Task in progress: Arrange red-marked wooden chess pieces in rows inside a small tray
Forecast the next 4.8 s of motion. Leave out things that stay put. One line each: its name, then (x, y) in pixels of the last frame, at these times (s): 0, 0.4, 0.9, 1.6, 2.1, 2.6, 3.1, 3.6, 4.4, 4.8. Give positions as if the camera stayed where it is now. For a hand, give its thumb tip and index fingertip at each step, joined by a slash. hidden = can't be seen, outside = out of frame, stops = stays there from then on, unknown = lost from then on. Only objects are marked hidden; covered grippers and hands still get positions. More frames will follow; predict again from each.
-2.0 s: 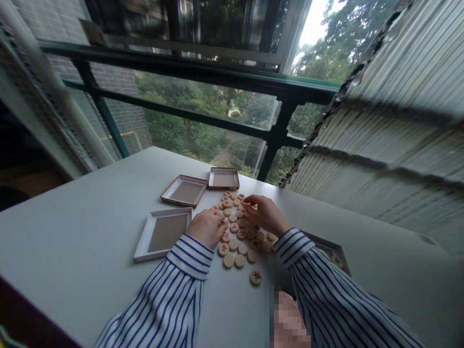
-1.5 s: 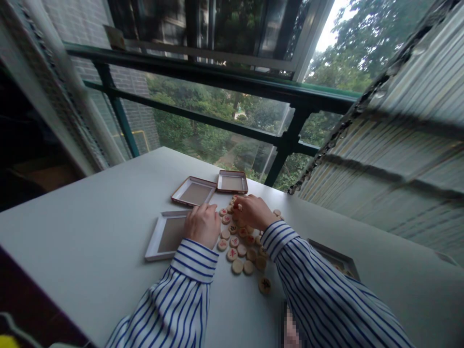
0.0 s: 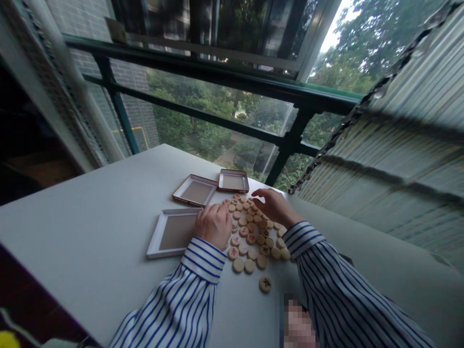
round wooden chess piece with red character: hidden hidden (255, 210) (256, 207) (250, 213) (250, 215) (248, 216) (248, 217) (263, 228) (264, 229)
left hand: (229, 213)/(229, 208) (233, 215)/(234, 210) (239, 217)/(238, 209) (247, 220)/(245, 207) (249, 220)/(248, 207) (250, 221)/(250, 209) (250, 221)/(249, 212) (253, 221)/(247, 213) (268, 231)/(260, 225) (270, 231)/(262, 226)
right hand: (254, 200)/(252, 196) (258, 210)/(255, 207) (257, 210)/(255, 208) (259, 208)/(255, 208) (255, 211)/(250, 212) (254, 212)/(250, 214) (256, 210)/(252, 213) (270, 204)/(263, 205) (307, 222)/(296, 219) (309, 235)/(297, 230)

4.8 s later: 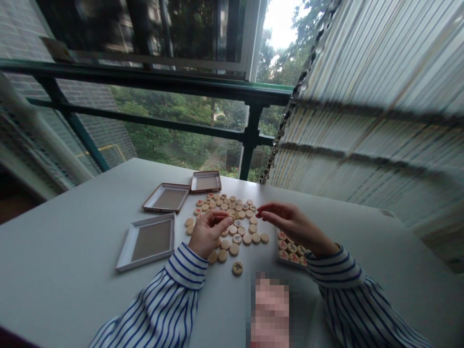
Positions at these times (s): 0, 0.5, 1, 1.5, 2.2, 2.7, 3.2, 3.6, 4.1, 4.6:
round wooden chess piece with red character: (230, 218) (234, 220) (251, 215) (268, 218) (269, 220) (266, 217) (274, 216) (285, 215) (287, 221) (285, 226)
left hand: (233, 219)/(228, 217) (237, 221)/(233, 218) (252, 214)/(250, 209) (270, 216)/(267, 211) (268, 222)/(267, 215) (267, 220)/(263, 215) (270, 224)/(266, 219) (277, 239)/(276, 233) (278, 251)/(283, 242) (279, 253)/(286, 246)
right hand: (263, 215)/(256, 213) (270, 218)/(259, 215) (276, 217)/(267, 215) (278, 214)/(271, 212) (274, 219)/(268, 223) (272, 224)/(267, 221) (277, 219)/(273, 216) (286, 218)/(283, 216) (284, 225)/(285, 224) (284, 226)/(285, 228)

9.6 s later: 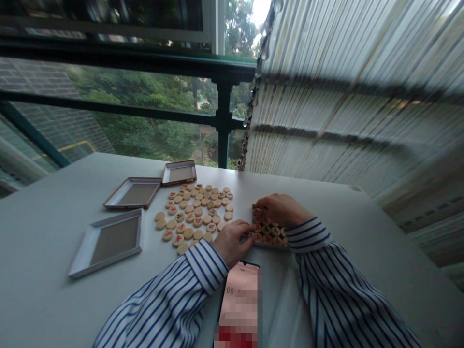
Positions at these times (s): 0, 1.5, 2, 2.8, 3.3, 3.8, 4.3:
left hand: (253, 236)/(258, 231) (187, 201)/(188, 199) (183, 199)/(182, 197) (171, 194)/(171, 193) (163, 191)/(163, 189) (164, 197)/(165, 196) (158, 197)/(160, 194)
right hand: (262, 210)/(259, 210) (264, 191)/(261, 191) (262, 194)/(258, 192) (254, 200)/(250, 198) (238, 212)/(236, 211) stops

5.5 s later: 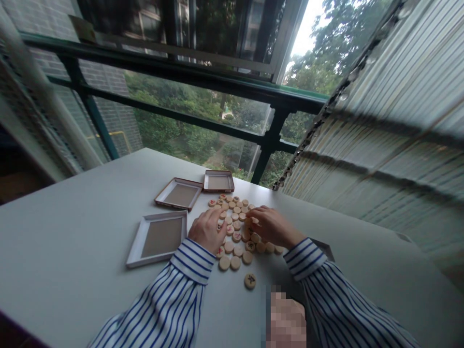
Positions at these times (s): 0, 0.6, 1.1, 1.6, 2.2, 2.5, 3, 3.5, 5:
round wooden chess piece with dark character: hidden (248, 220) (249, 220) (244, 216) (240, 218) (237, 217) (240, 220) (248, 221) hidden
left hand: (224, 222)/(224, 210) (226, 223)/(227, 214) (228, 225)/(230, 215) (234, 225)/(236, 216) (238, 224)/(239, 216) (237, 221)/(235, 215) (235, 219)/(235, 217) (226, 212)/(224, 211) (209, 220)/(204, 217)
right hand: (253, 224)/(247, 221) (250, 225)/(249, 226) (250, 222)/(249, 223) (248, 216)/(244, 218) (244, 218)/(240, 221) (242, 222)/(237, 218) (242, 228)/(239, 221) (246, 226)/(247, 221) (242, 221)/(241, 218)

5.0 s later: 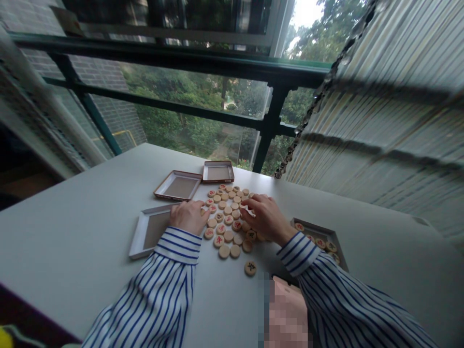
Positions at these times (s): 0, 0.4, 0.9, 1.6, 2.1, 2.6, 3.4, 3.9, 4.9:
round wooden chess piece with red character: (204, 208) (203, 208) (203, 195) (205, 195) (206, 201) (206, 199) hidden hidden hidden
round wooden chess piece: hidden hidden (202, 222) (202, 222) (202, 222) (202, 222) (202, 222) (202, 219) (200, 212)
left hand: (208, 210)/(204, 208) (206, 209)/(205, 206) (207, 195)/(204, 192) (200, 194)/(203, 190) (204, 201)/(207, 192) (209, 199)/(205, 194) (200, 196)/(199, 192) (184, 196)/(188, 188) (187, 198)/(194, 188)
right hand: (242, 210)/(241, 207) (240, 212)/(239, 210) (240, 213)/(238, 210) (239, 214)/(238, 210) (239, 214)/(237, 211) (237, 211)/(234, 207) (208, 206)/(208, 205) (205, 212)/(206, 213) (204, 211)/(204, 212)

